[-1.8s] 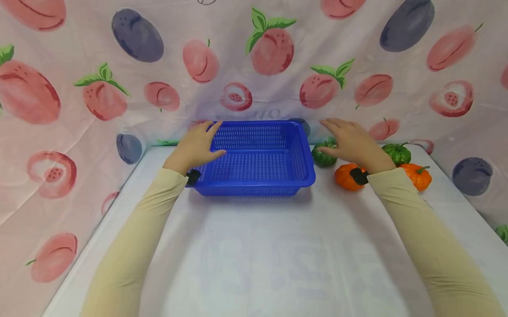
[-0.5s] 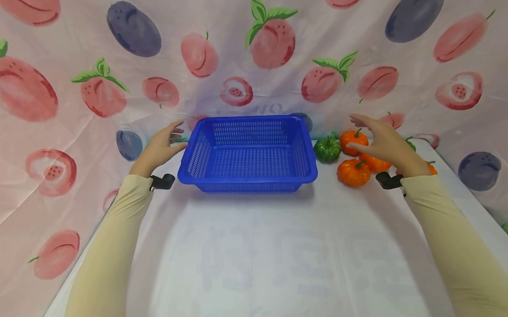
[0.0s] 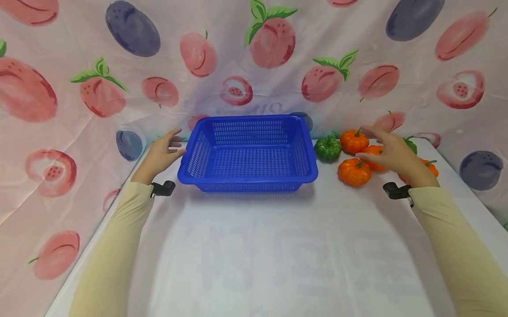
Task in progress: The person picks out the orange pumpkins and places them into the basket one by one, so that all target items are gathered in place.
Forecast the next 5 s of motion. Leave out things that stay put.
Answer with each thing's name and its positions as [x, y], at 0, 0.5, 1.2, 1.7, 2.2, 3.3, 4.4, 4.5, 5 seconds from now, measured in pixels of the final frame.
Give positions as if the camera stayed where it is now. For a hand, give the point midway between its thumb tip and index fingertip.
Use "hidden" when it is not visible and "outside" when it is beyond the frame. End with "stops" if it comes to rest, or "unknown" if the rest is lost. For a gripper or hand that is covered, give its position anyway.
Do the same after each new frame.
left hand: [185, 139] [185, 145] [185, 148] [188, 152] stops
right hand: [359, 141] [363, 150] [368, 159] [367, 164] [365, 166] [362, 172] [360, 173] unknown

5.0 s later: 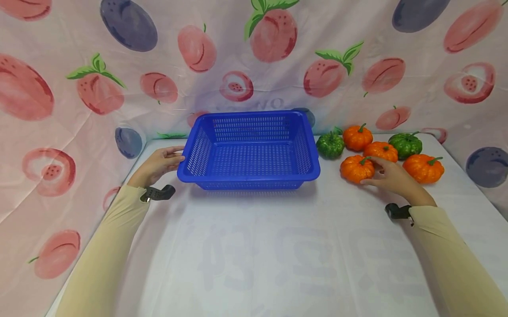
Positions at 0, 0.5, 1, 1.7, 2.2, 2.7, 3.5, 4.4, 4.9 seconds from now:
small orange pumpkin: [357, 170] [358, 170] [358, 169] [360, 165] [363, 158] [364, 149] [360, 132] [341, 114] [326, 111]
right hand: [363, 170] [364, 170] [365, 170] [368, 165] [371, 159] [373, 149] [368, 130] [349, 112] [333, 109]

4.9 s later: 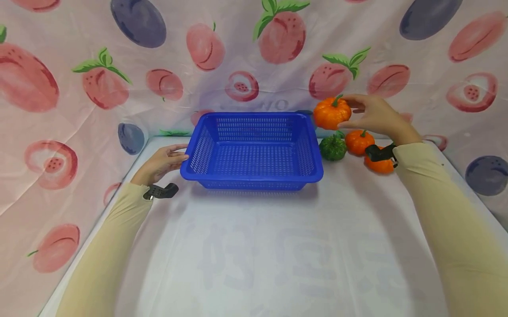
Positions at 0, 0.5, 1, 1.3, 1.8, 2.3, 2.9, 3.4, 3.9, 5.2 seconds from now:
small orange pumpkin: [332, 114] [316, 112] [298, 114] [288, 116] [270, 122] [257, 128] [244, 136] [230, 143] [225, 148] [220, 158]
right hand: [339, 112] [321, 110] [304, 112] [294, 115] [275, 121] [263, 127] [249, 134] [235, 141] [230, 146] [224, 155]

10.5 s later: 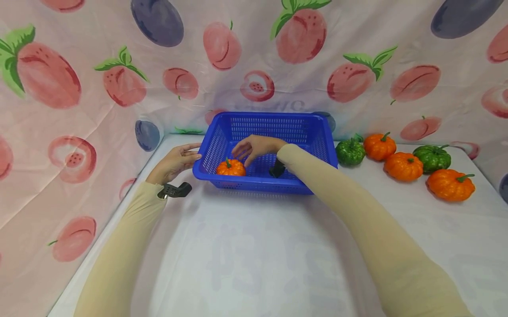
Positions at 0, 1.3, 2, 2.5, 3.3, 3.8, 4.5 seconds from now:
right hand: [239, 161] [244, 144] [255, 132] [271, 124] [300, 125] [322, 122] [353, 119]

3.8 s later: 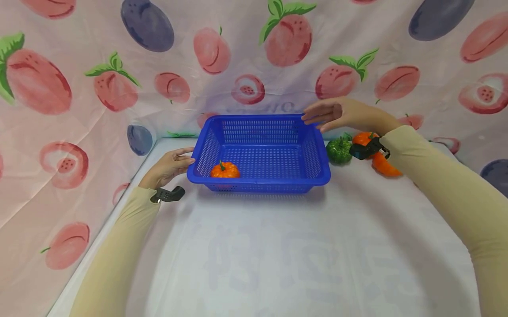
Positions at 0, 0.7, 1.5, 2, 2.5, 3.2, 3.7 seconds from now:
right hand: [311, 122] [340, 118] [378, 115] [398, 117] [417, 122] [436, 129] [451, 137]

